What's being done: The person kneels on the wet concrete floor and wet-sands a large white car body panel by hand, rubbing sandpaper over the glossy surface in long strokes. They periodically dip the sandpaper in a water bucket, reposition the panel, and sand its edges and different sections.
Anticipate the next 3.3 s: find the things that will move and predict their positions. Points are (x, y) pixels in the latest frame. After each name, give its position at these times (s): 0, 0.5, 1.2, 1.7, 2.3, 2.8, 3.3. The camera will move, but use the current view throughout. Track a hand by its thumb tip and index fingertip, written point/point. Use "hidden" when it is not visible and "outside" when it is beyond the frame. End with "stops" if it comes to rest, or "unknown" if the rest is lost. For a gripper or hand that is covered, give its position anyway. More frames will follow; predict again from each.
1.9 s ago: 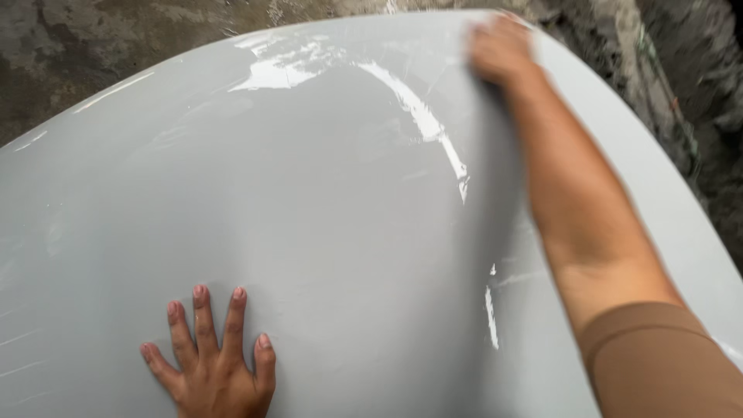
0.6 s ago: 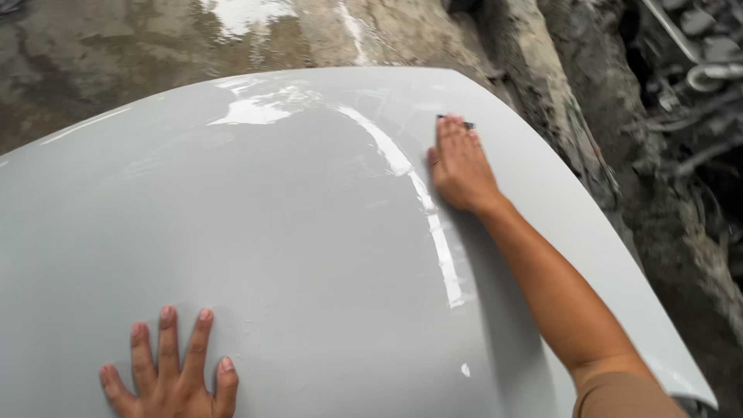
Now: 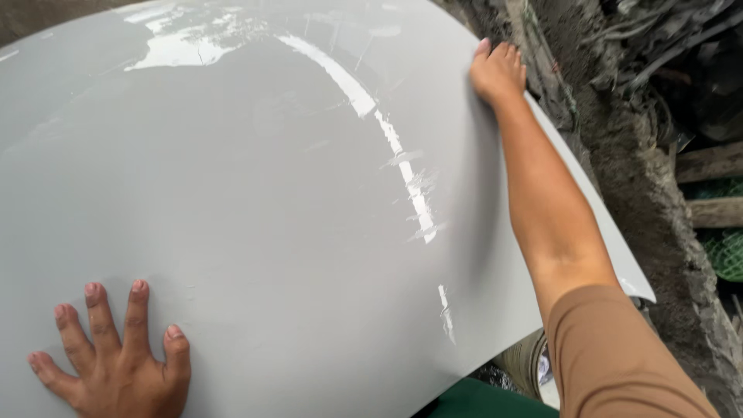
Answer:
small black sandpaper piece: (506, 53) (474, 95) (444, 65) (441, 38) (441, 51) (474, 83) (502, 103)
left hand: (165, 329)/(131, 284) (157, 334)/(124, 289) (143, 336)/(110, 303) (150, 340)/(114, 304) (157, 338)/(124, 299) (147, 328)/(116, 300) (126, 325)/(106, 291)
right hand: (470, 57)/(497, 50) (450, 82)/(478, 64) (419, 52)/(449, 36) (405, 29)/(425, 36) (416, 10)/(432, 27) (447, 73)/(469, 79) (478, 98)/(494, 102)

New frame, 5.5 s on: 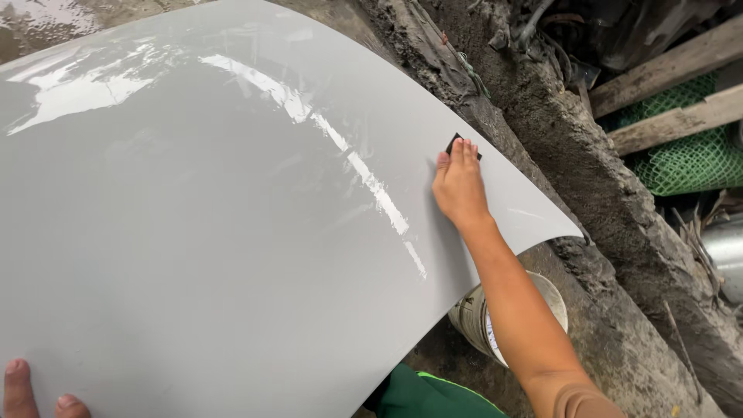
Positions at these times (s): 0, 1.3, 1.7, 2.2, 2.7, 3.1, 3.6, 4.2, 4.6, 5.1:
small black sandpaper piece: (463, 149) (470, 195) (364, 166) (297, 136) (283, 20) outside hidden hidden hidden (263, 2)
right hand: (448, 143)/(467, 132) (457, 194)/(483, 170) (373, 192)/(378, 154) (311, 169)/(309, 130) (260, 37)/(264, 11) outside (199, 19)/(202, 8) outside (237, 9)/(254, 10) outside

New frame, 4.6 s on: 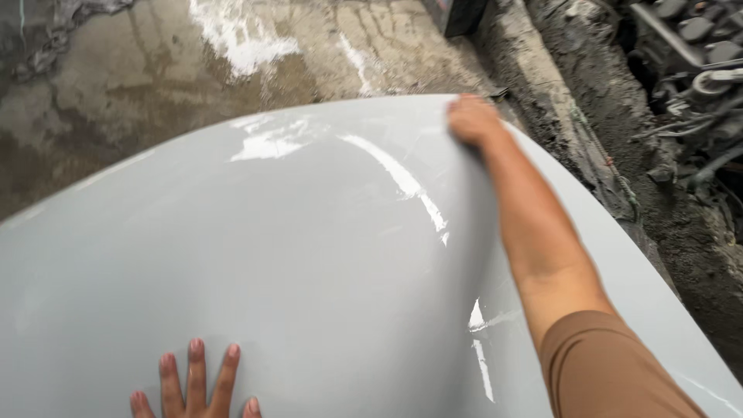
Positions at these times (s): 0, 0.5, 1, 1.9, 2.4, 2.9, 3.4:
small black sandpaper piece: hidden (451, 101) (491, 102) (503, 132) (521, 149) (539, 167) (559, 203)
left hand: (250, 398)/(229, 352) (255, 404)/(234, 354) (255, 399)/(235, 350) (249, 372)/(227, 324) (256, 305)/(226, 263) stops
right hand: (433, 104)/(441, 105) (442, 94)/(454, 99) (466, 106)/(479, 104) (481, 141)/(491, 125) unknown

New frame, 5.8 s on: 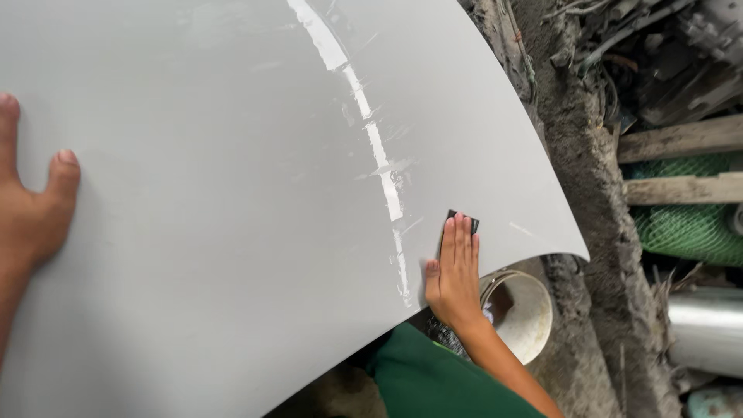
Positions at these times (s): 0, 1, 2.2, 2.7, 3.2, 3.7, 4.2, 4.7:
small black sandpaper piece: (462, 225) (324, 215) (488, 133) (216, 211) (207, 137) (432, 80) (395, 30) (23, 62)
left hand: (68, 156)/(7, 101) (128, 350)/(110, 248) (134, 396)/(102, 283) (132, 394)/(100, 280) (134, 397)/(107, 281) (133, 401)/(110, 286) (136, 402)/(108, 301) (80, 362)/(110, 304)
right hand: (441, 259)/(461, 226) (309, 258)/(315, 216) (468, 153)/(486, 121) (235, 257)/(218, 212) (200, 192)/(193, 141) (403, 76)/(420, 42) (374, 45)/(387, 13) (57, 126)/(30, 71)

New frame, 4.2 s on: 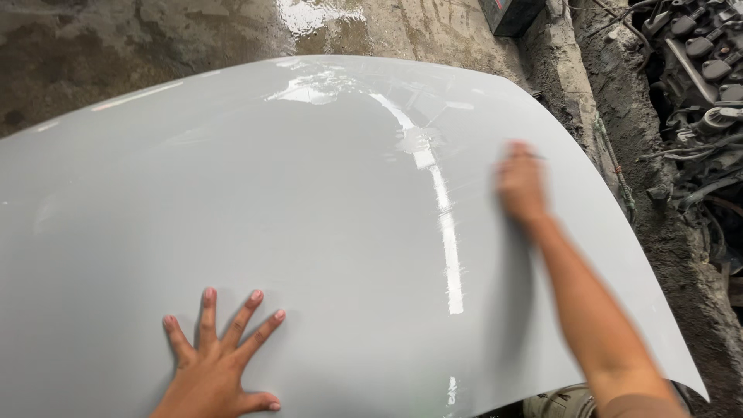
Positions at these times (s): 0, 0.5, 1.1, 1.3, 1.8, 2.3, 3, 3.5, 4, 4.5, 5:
small black sandpaper piece: (524, 157) (284, 147) (359, 92) (437, 88) (250, 88) hidden hidden (314, 118) (532, 142) (385, 158) (476, 165)
left hand: (278, 410)/(277, 318) (230, 364)/(263, 322) (249, 366)/(254, 326) (234, 358)/(257, 323) (284, 415)/(281, 324) (286, 416)/(286, 323) (290, 413)/(286, 324) (262, 380)/(276, 314) (270, 364)/(267, 311) (206, 347)/(231, 319) (228, 361)/(241, 325)
right hand: (505, 165)/(517, 144) (286, 187)/(283, 152) (355, 105)/(359, 81) (428, 93)/(426, 74) (229, 101)/(231, 78) (505, 91)/(512, 94) (413, 80)/(414, 80) (305, 155)/(308, 124) (516, 146)/(527, 130) (365, 193)/(373, 156) (463, 190)/(475, 161)

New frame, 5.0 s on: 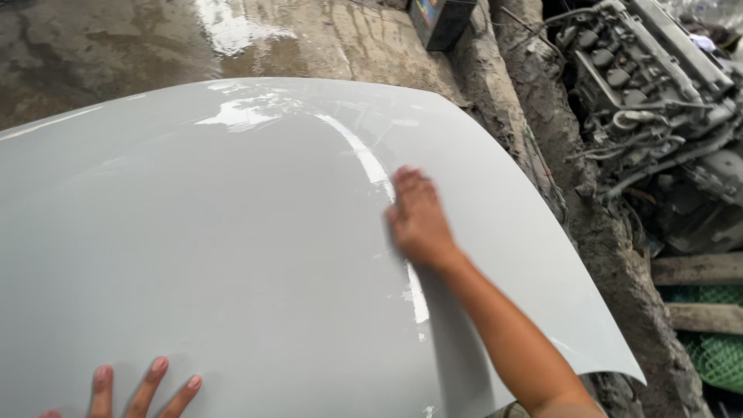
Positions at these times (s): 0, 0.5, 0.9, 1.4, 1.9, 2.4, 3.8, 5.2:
small black sandpaper piece: (412, 180) (453, 193) (505, 195) (463, 198) (278, 290) (469, 236) (368, 159) (240, 122)
left hand: outside/(174, 377) outside/(183, 378) outside/(194, 375) (210, 408)/(202, 353) (197, 407)/(183, 351) (189, 415)/(177, 357) (197, 414)/(184, 361) (203, 409)/(193, 358)
right hand: (402, 206)/(411, 176) (428, 212)/(445, 185) (466, 189)/(488, 169) (446, 210)/(449, 183) (274, 337)/(269, 294) (449, 252)/(465, 223) (367, 188)/(362, 159) (236, 144)/(230, 119)

